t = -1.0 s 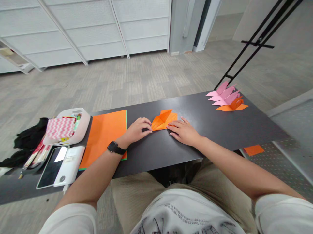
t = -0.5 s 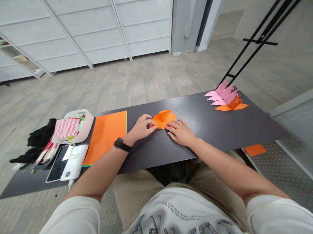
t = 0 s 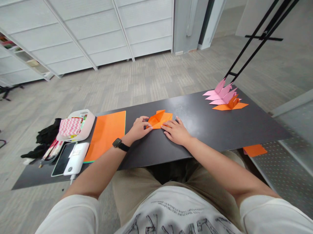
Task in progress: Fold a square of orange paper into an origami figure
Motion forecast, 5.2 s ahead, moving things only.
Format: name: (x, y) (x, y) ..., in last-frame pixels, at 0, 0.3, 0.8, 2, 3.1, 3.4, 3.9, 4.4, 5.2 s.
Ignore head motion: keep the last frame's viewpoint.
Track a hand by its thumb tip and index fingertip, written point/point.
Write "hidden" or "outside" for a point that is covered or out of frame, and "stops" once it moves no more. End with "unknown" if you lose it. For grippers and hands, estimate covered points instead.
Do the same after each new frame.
left hand: (152, 128)/(151, 129) (157, 133)/(159, 127) (166, 141)/(163, 129) (163, 140)/(162, 129) (163, 139)/(160, 129) (165, 137)/(161, 129) (162, 139)/(162, 131) (160, 139)/(160, 131) (146, 131)/(146, 127)
right hand: (165, 132)/(160, 128) (165, 132)/(161, 128) (166, 133)/(161, 129) (166, 134)/(161, 129) (167, 133)/(163, 129) (168, 133)/(164, 129) (165, 137)/(162, 131) stops

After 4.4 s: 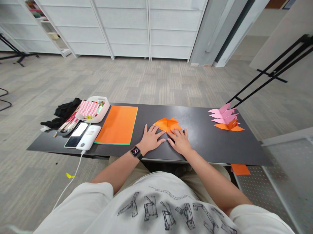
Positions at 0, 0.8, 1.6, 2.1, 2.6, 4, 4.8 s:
folded orange origami paper: (168, 125) (167, 124) (168, 125) (168, 127) (168, 126) (165, 131) (165, 132)
left hand: (164, 140)/(165, 132) (153, 130)/(154, 126) (166, 138)/(168, 133) (166, 138)/(168, 134) (166, 138)/(168, 132) (164, 133)/(165, 132) (164, 138)/(165, 129)
right hand: (168, 139)/(167, 133) (168, 140)/(167, 133) (173, 137)/(170, 132) (185, 133)/(182, 130) (181, 138)/(179, 133) (169, 136)/(166, 130) (168, 139)/(166, 131)

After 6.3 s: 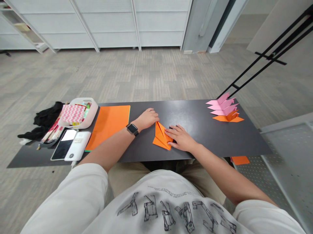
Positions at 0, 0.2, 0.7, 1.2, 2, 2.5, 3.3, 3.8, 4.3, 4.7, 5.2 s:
left hand: (157, 120)/(157, 124) (155, 118)/(157, 120) (163, 137)/(165, 131) (164, 141)/(165, 134) (168, 145)/(165, 135) (167, 146)/(166, 132) (167, 139)/(164, 126) (164, 140)/(165, 132) (164, 148)/(164, 137) stops
right hand: (168, 143)/(163, 134) (168, 143)/(164, 134) (169, 144)/(164, 135) (168, 146)/(165, 137) (170, 138)/(167, 136) (170, 141)/(166, 138) (170, 142)/(166, 138) (170, 142)/(166, 138) (170, 144)/(165, 140) (169, 146)/(165, 143) (168, 135)/(164, 131)

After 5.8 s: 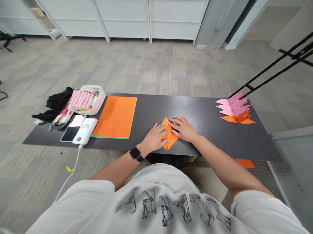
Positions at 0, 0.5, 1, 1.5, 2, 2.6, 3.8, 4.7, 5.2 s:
left hand: (168, 140)/(169, 134) (168, 140)/(170, 132) (168, 140)/(170, 131) (168, 141)/(170, 131) (168, 140)/(171, 128) (169, 142)/(170, 129) (169, 137)/(169, 126) (168, 137)/(169, 124) (168, 128)/(170, 119)
right hand: (172, 131)/(168, 124) (171, 127)/(166, 119) (171, 127)/(167, 120) (171, 127)/(166, 119) (170, 124)/(168, 116) (171, 123)/(167, 114) (172, 134)/(171, 127) (170, 145)/(172, 132) (170, 145)/(172, 132)

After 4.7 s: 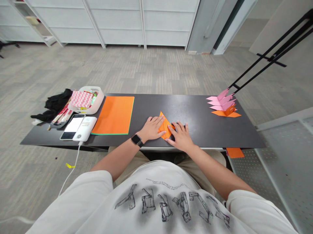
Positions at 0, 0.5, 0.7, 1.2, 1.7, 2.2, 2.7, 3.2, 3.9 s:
folded orange origami paper: (165, 127) (164, 128) (164, 128) (162, 127) (162, 126) (164, 127) (164, 125) (163, 125) (161, 120)
left hand: (165, 131)/(165, 120) (165, 123)/(166, 115) (165, 124)/(167, 117) (162, 121)/(166, 115) (156, 122)/(158, 113) (160, 132)/(163, 125) (157, 129)/(161, 125) (159, 128)/(160, 122) (156, 121)/(155, 123)
right hand: (167, 139)/(169, 127) (167, 139)/(168, 127) (167, 139)/(168, 127) (165, 133)/(163, 126) (165, 133)/(164, 126) (175, 129)/(169, 122) (172, 128)/(169, 123) (171, 121)/(170, 118) (166, 121)/(168, 112)

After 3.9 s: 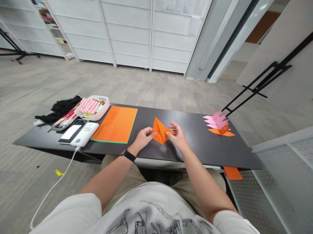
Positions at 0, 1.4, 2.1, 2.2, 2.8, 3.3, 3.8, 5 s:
left hand: (157, 132)/(155, 134) (160, 138)/(163, 135) (156, 132)/(159, 134) (156, 131)/(160, 134) (157, 130)/(159, 131) (157, 129)/(157, 131) (158, 127)/(158, 128) (158, 128)/(160, 124)
right hand: (166, 133)/(168, 125) (170, 130)/(164, 129) (167, 132)/(163, 130) (167, 133)/(163, 130) (165, 136)/(163, 133) (164, 139)/(162, 132) (164, 139)/(162, 135) (164, 141)/(161, 138)

